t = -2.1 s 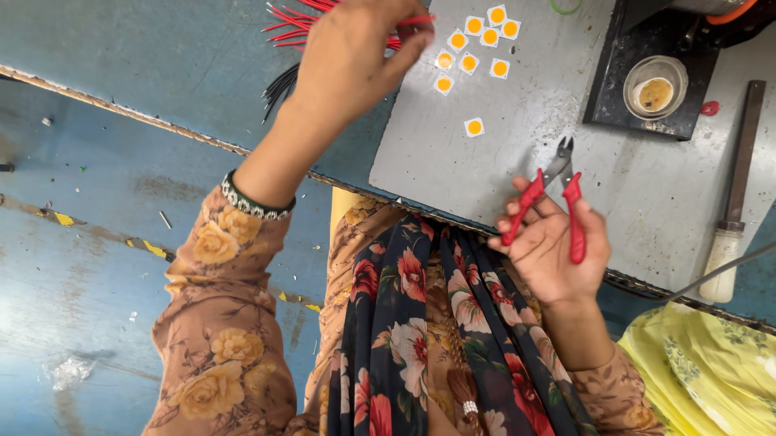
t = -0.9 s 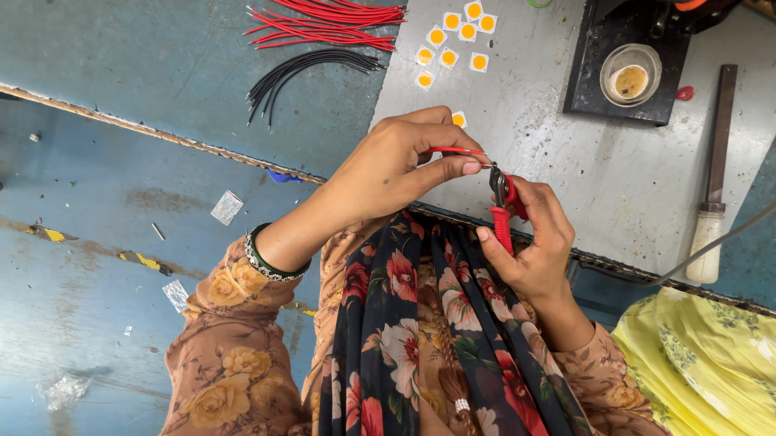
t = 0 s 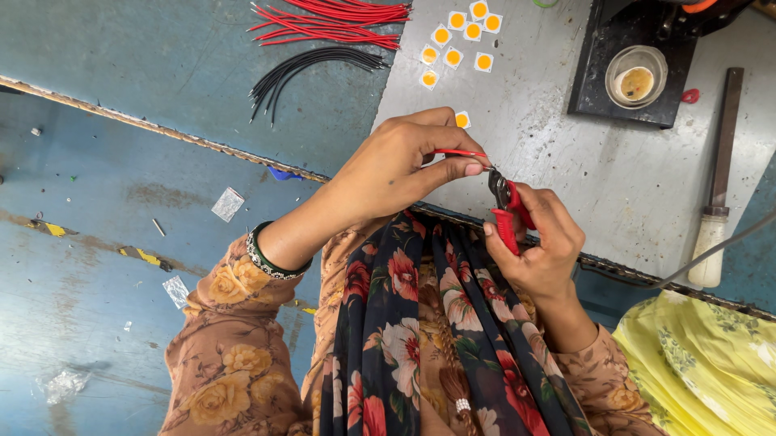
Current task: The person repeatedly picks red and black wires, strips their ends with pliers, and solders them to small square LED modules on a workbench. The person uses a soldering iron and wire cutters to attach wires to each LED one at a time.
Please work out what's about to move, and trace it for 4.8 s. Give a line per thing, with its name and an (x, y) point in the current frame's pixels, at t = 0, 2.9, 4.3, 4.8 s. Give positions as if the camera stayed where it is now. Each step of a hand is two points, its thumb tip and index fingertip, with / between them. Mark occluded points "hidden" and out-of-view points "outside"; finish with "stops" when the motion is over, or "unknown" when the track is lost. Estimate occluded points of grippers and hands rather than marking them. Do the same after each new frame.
red-handled wire cutters: (504, 208) (580, 162) stops
red wire: (451, 153) (413, 111) hidden hidden
blue soldering iron: hidden outside (667, 179) (673, 177)
left hand: (476, 170)/(483, 160) (468, 137)/(465, 112) unknown
right hand: (489, 220)/(511, 184) outside (688, 198)/(690, 179) (699, 196)/(698, 178)

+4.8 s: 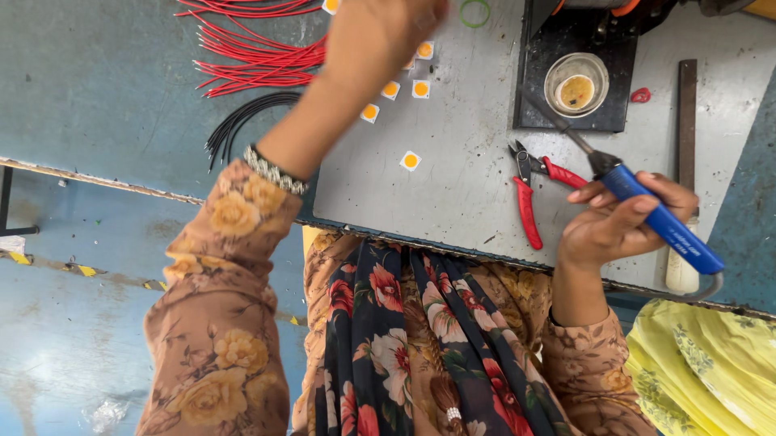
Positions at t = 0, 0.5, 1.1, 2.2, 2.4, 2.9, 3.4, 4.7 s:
red wire: hidden (391, 82) (390, 85) (300, 161) (308, 160) stops
blue soldering iron: (624, 184) (610, 175) (610, 172) (576, 207) (537, 212) (506, 219) (508, 219) (499, 214)
thin silver solder wire: hidden (383, 23) (381, 28) (450, 79) (464, 89) stops
right hand: (648, 203)/(650, 182) (639, 179)/(629, 171) (648, 175)/(626, 171) (613, 222)/(614, 200) (543, 226)/(562, 196) (494, 231)/(505, 206) (498, 225)/(508, 204) (488, 221)/(504, 199)

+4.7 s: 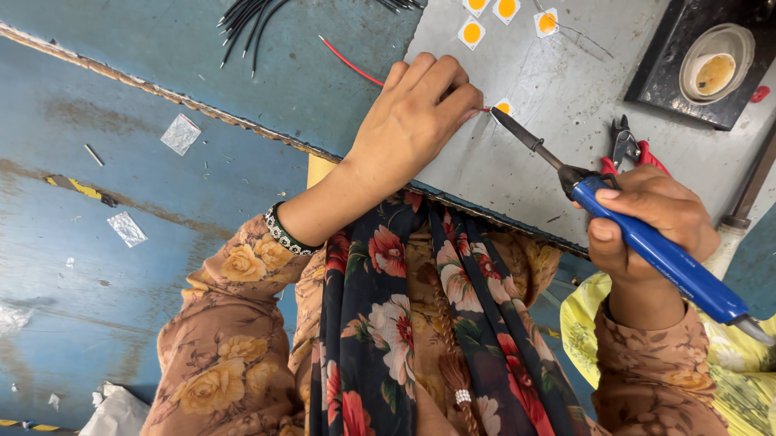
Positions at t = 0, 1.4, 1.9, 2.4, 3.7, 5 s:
blue soldering iron: (606, 208) (585, 217) (586, 220) (573, 217) (576, 208) outside
right hand: (594, 214)/(614, 192) (556, 219)/(586, 201) (560, 224)/(587, 204) (542, 223)/(568, 206) (552, 208)/(575, 193) outside/(767, 231)

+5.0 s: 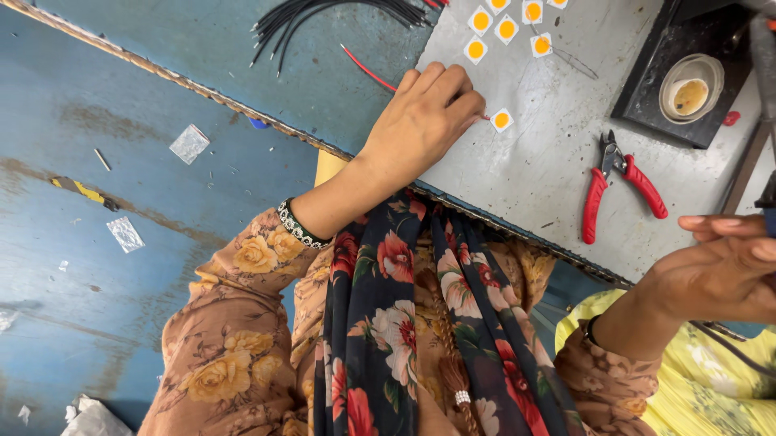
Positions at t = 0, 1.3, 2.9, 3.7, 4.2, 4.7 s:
red wire: (394, 90) outside hidden hidden hidden hidden
blue soldering iron: (769, 208) (749, 223) (755, 246) (749, 247) (742, 247) (731, 245)
square LED module: hidden outside outside (556, 14) hidden hidden
left hand: (476, 121)/(474, 114) outside unknown
right hand: outside/(750, 237) (745, 255)/(768, 233) (758, 272)/(771, 253) (751, 274)/(761, 257) (750, 272)/(755, 251) (738, 271)/(740, 253)

